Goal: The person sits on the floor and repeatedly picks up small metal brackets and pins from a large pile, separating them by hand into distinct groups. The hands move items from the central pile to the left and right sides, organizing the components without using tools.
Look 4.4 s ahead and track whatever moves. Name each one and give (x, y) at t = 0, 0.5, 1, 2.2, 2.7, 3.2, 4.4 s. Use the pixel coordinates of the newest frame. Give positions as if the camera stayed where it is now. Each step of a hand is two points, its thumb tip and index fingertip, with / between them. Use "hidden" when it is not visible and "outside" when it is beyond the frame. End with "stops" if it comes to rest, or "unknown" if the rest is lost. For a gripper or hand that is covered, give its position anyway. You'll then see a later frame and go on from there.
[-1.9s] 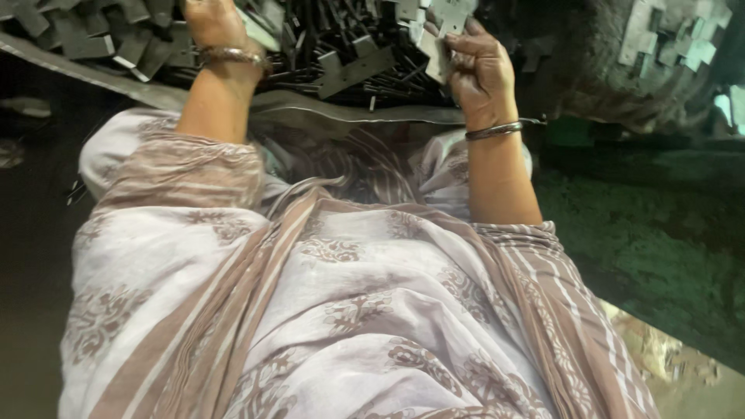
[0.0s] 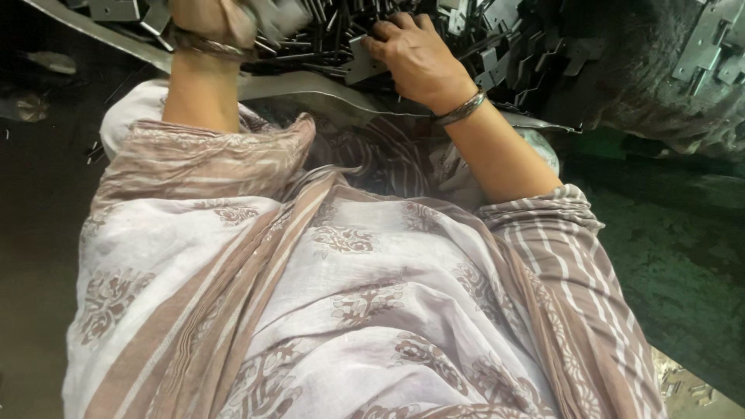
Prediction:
notched steel hinge plate: (365, 61) (425, 32) (453, 12) hidden hidden hidden hidden
steel hinge plate with bent tabs: hidden hidden hidden outside (301, 22) outside outside
right hand: (406, 66)/(369, 33) (449, 60)/(430, 11) (456, 34)/outside unknown

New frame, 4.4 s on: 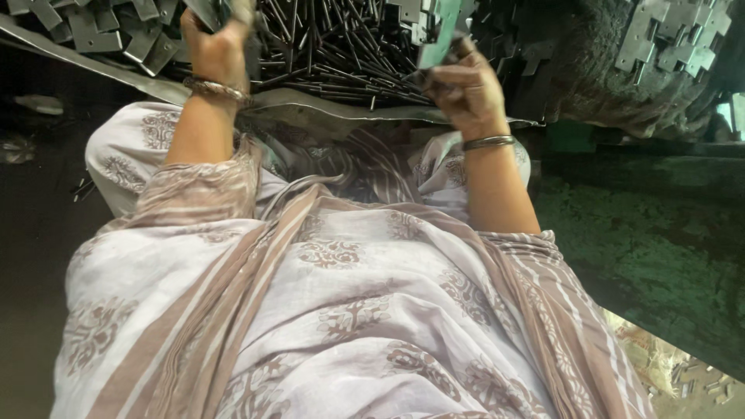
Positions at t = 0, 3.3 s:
left hand: (238, 6)/(246, 19) (221, 6)/(237, 10)
right hand: (436, 74)/(442, 41) (481, 23)/(468, 25)

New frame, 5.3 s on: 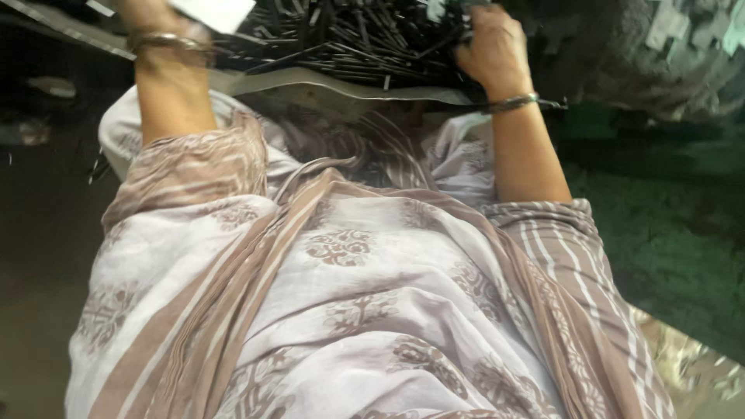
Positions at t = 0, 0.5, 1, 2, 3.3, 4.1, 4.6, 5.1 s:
notched steel hinge plate: hidden (426, 41) (423, 52) (424, 1) hidden hidden hidden hidden
steel hinge plate with bent tabs: hidden hidden hidden hidden (157, 1) (253, 8) hidden hidden
right hand: (462, 46)/(474, 17) (462, 32)/(460, 11) (438, 57)/(437, 32) (431, 32)/outside unknown

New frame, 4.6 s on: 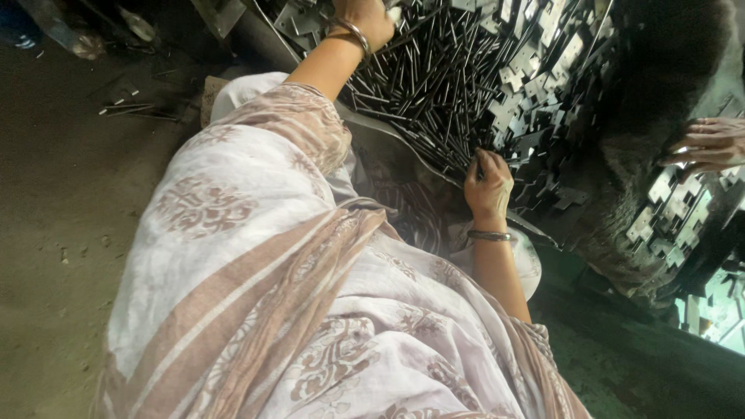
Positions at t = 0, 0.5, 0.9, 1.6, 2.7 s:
steel hinge plate with bent tabs: hidden hidden hidden (489, 138) outside
bent metal wire loop: hidden hidden hidden (443, 69) outside
right hand: (477, 159)/(479, 149) (474, 158)/(475, 151) (473, 159)/(474, 151) (492, 103)/(460, 104) outside

